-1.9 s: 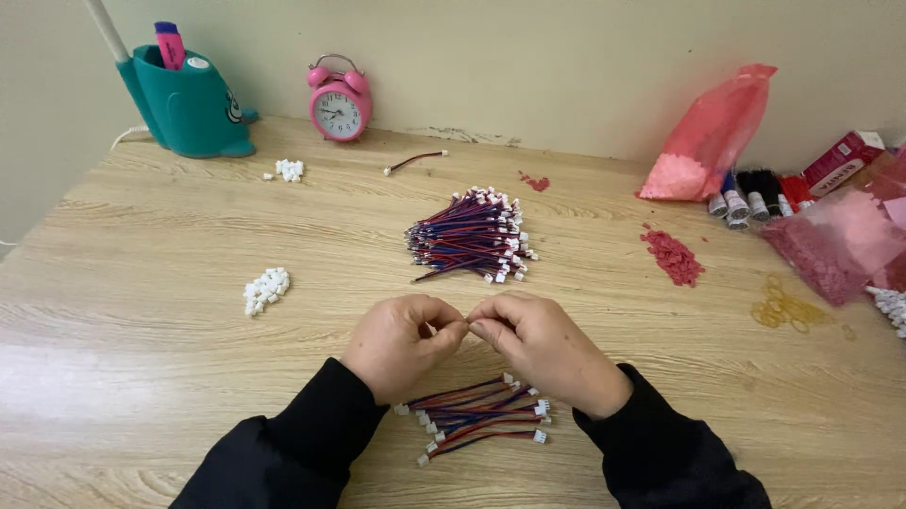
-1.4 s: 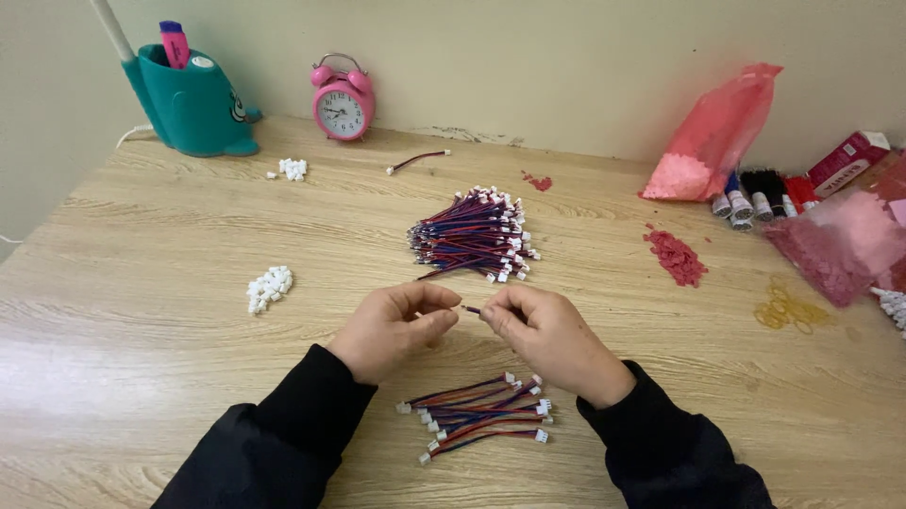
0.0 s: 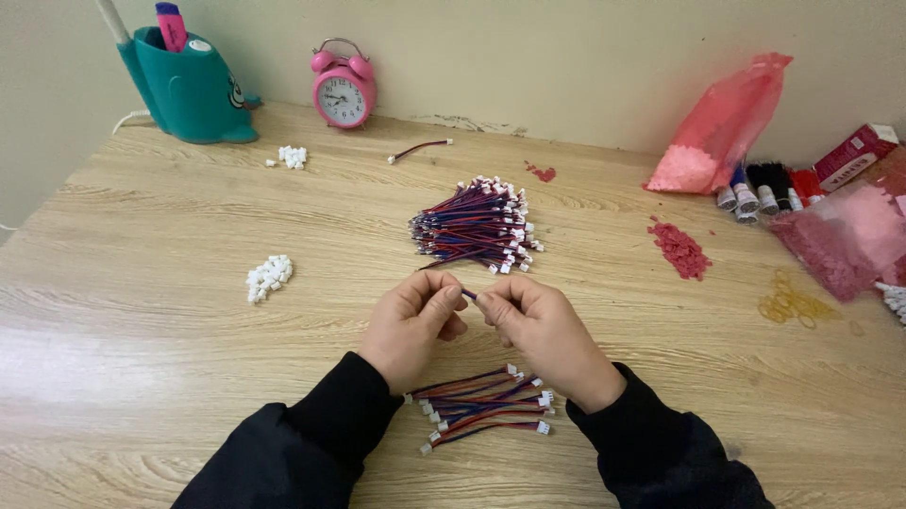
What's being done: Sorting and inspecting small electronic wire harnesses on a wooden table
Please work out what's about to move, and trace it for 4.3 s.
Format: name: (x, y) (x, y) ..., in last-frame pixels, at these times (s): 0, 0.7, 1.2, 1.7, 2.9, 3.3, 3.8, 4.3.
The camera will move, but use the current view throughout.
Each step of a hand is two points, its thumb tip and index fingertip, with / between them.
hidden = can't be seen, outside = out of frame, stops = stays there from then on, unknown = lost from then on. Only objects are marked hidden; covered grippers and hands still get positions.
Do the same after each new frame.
red and blue wire harness: (473, 297) (474, 296) (472, 303) (468, 313) stops
left hand: (458, 289)/(462, 294) (461, 296)/(460, 297) (402, 294)/(398, 266) (362, 307)/(353, 254) (443, 308)/(441, 303) (441, 309)/(449, 299) (444, 315)/(451, 306) (449, 319)/(455, 309)
right hand: (482, 294)/(477, 307) (478, 299)/(478, 291) (481, 307)/(479, 313) (474, 314)/(472, 321) (482, 320)/(480, 324) (475, 326)/(477, 333) (476, 325)/(478, 332) (479, 325)/(484, 332)

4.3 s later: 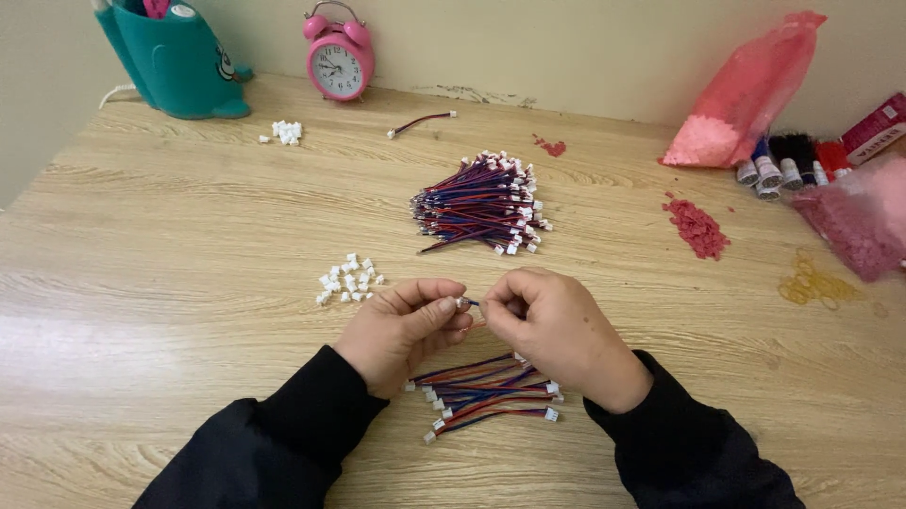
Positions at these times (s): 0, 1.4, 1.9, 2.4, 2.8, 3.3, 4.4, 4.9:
right hand: (485, 310)/(491, 317) (469, 305)/(463, 308) (478, 300)/(486, 308) (481, 298)/(488, 308) (479, 298)/(486, 309) (481, 293)/(485, 306) (470, 298)/(474, 308) (486, 291)/(482, 274)

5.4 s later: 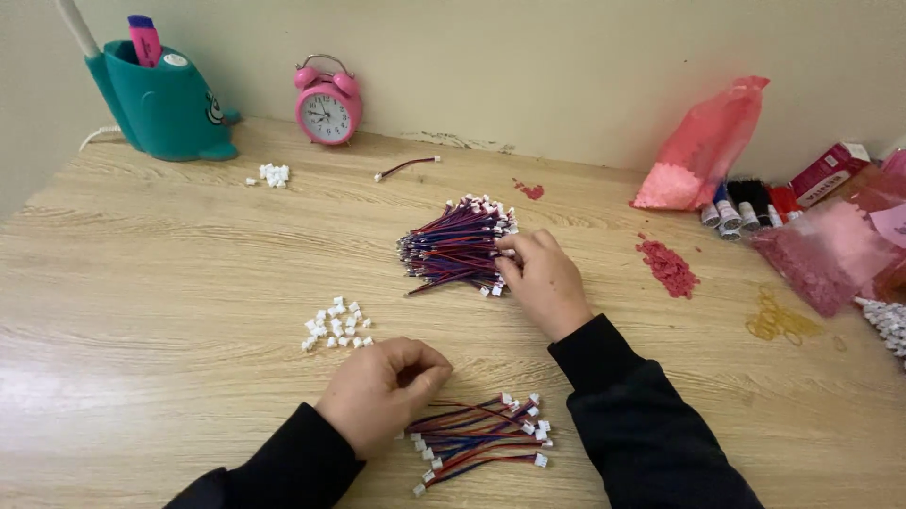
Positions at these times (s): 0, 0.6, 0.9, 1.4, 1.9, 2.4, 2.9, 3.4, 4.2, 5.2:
red and blue wire harness: hidden (461, 273) (463, 274) (469, 344) (473, 334) (462, 340) (471, 337) (457, 352) (457, 344) (460, 341)
left hand: (444, 372)/(445, 380) (443, 367)/(445, 373) (444, 367)/(446, 372) (472, 352)/(472, 339) (459, 349)/(468, 345) (458, 344)/(457, 369) (433, 350)/(441, 352) (448, 353)/(450, 357) (446, 339)/(453, 335) (444, 341)/(443, 343)
right hand: (499, 261)/(497, 247) (484, 281)/(489, 272) (492, 269)/(494, 279) (470, 341)/(466, 342) (486, 306)/(486, 332) (463, 327)/(473, 346) (493, 313)/(480, 282) (463, 343)/(467, 356) (469, 340)/(471, 352) (476, 336)/(477, 349)

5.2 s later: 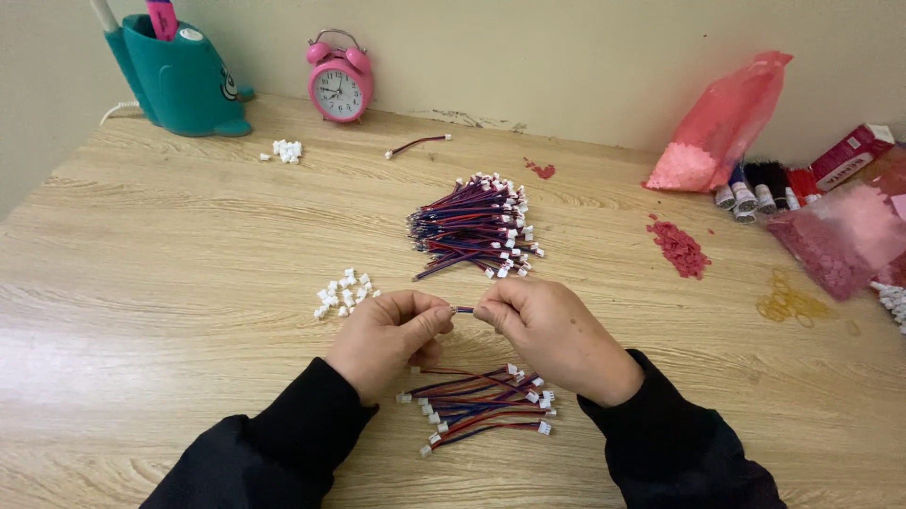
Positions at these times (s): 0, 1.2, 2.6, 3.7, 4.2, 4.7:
left hand: (451, 311)/(450, 314) (442, 300)/(448, 308) (401, 309)/(396, 301) (434, 314)/(437, 304) stops
right hand: (482, 304)/(484, 317) (467, 294)/(467, 306) (471, 315)/(466, 320) (465, 316)/(465, 322) (467, 317)/(471, 324) (471, 314)/(476, 323)

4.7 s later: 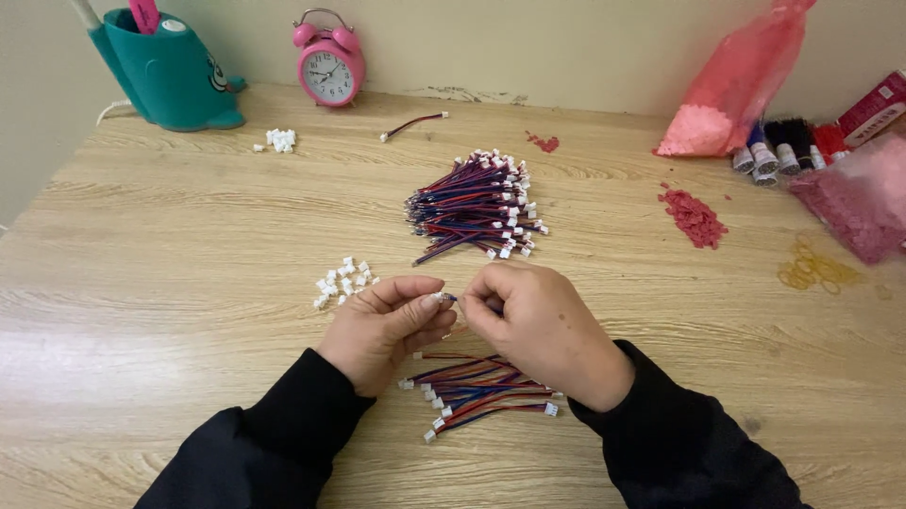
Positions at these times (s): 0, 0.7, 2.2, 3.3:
right hand: (466, 299)/(473, 308) (466, 304)/(464, 310) (444, 304)/(439, 306) (460, 294)/(469, 306)

